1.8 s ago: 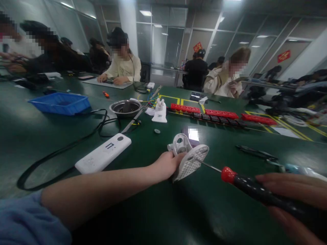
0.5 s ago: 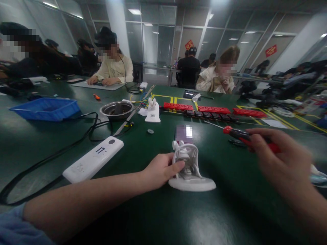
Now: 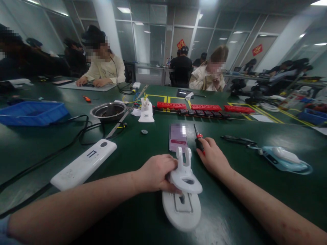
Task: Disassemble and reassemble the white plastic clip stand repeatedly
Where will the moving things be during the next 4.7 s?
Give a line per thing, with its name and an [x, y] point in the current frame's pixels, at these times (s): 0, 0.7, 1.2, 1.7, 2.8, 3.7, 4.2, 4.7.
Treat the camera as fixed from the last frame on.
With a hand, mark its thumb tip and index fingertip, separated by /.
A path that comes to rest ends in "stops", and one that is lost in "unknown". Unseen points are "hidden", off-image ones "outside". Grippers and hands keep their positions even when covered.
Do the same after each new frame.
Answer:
white plastic clip base: [182, 194] [178, 201] [191, 210] [268, 203] [264, 198] [264, 198] [230, 198] [187, 198]
white forked plastic bracket: [184, 159] [185, 169] [196, 176] [286, 179] [301, 170] [128, 165] stops
left hand: [183, 193]/[181, 170] [175, 196]/[185, 172] [176, 210]/[188, 176] [181, 199]/[186, 178] [185, 197]/[190, 187] outside outside/[200, 238] [176, 184]/[185, 161]
right hand: [198, 148]/[199, 139] [175, 187]/[181, 156] [189, 189]/[187, 179] [274, 179]/[267, 177] [269, 165]/[279, 154] [215, 159]/[218, 164] unknown

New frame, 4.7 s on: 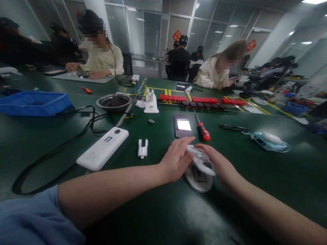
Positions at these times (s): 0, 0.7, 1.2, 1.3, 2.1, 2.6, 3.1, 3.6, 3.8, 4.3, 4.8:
white plastic clip base: [199, 167] [185, 161] [186, 161] [186, 160] [183, 161] [189, 163] [181, 164] [185, 165] [185, 167] [185, 164] [184, 167]
white forked plastic bracket: [143, 148] [143, 148] [143, 148] [143, 148] [143, 148] [143, 148] [143, 148] [143, 148] [143, 148] [180, 122] [187, 142]
left hand: [194, 153]/[197, 139] [180, 138]/[184, 131] [183, 138]/[186, 132] [183, 138]/[186, 133] [189, 165]/[181, 136] [198, 151]/[198, 143] [185, 157]/[184, 144] [183, 161]/[182, 141] [180, 161]/[184, 144] [180, 162]/[182, 142] [183, 160]/[184, 143]
right hand: [202, 145]/[194, 146] [185, 166]/[188, 171] [185, 173]/[188, 172] [185, 173]/[188, 173] [203, 157]/[197, 145] [200, 164]/[196, 147] [201, 163]/[195, 147] [189, 142]/[183, 135] [147, 141]/[153, 134] [170, 121]/[167, 117] [179, 131]/[179, 133]

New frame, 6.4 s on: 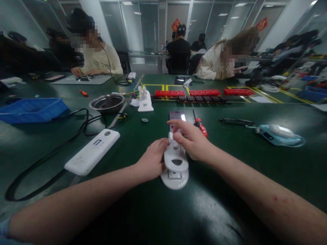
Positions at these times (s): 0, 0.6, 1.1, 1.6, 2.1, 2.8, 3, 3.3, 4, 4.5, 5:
white plastic clip base: [175, 168] [178, 184] [183, 172] [182, 177] [180, 174] [181, 174] [181, 172] [181, 171] [181, 166] [179, 163] [180, 171]
white forked plastic bracket: [174, 142] [176, 144] [173, 138] [175, 140] [173, 139] [173, 139] [173, 138] stops
left hand: [174, 160]/[176, 145] [179, 167]/[174, 156] [179, 161]/[174, 160] [173, 161]/[169, 165] [171, 158]/[169, 164] [171, 157]/[169, 164] [171, 157]/[168, 163] [171, 157]/[166, 164] [170, 155]/[167, 161] [168, 153]/[164, 162] [170, 155]/[168, 161]
right hand: [172, 130]/[170, 125] [196, 148]/[195, 150] [186, 158]/[187, 159] [183, 158]/[174, 143] [188, 139]/[188, 140] [188, 144]/[188, 146] [188, 142]/[186, 139] [191, 138]/[190, 138] [188, 152]/[187, 151] [188, 155]/[184, 159] [177, 155]/[176, 161]

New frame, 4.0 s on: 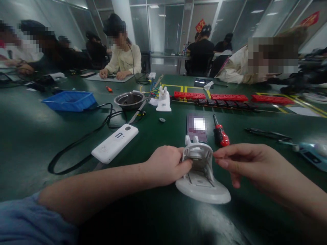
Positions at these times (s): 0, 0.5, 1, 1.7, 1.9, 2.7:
white plastic clip base: [201, 175] [199, 171] [200, 181] [200, 184] [198, 184] [199, 179]
left hand: [190, 161]/[185, 166] [188, 159]/[182, 166] [190, 161]/[187, 166] [189, 164]/[190, 165] [191, 171]/[195, 166] [196, 169]/[199, 165]
right hand: [217, 163]/[213, 160] [215, 166]/[210, 169] [201, 163]/[199, 169] [203, 161]/[194, 146] [200, 164]/[192, 133] [226, 127]/[230, 120]

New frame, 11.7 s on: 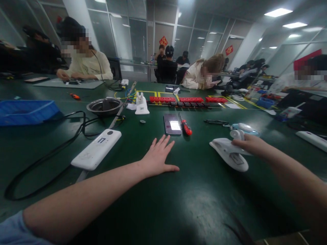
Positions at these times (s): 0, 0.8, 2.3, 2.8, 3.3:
white plastic clip base: [230, 154] [243, 144] [221, 153] [180, 156] [182, 155]
white forked plastic bracket: [237, 135] [212, 138] [124, 146] stops
right hand: [232, 140]/[234, 140] [209, 140]/[214, 126] [229, 144]/[220, 140] [186, 140]/[180, 138] [191, 139]/[181, 140]

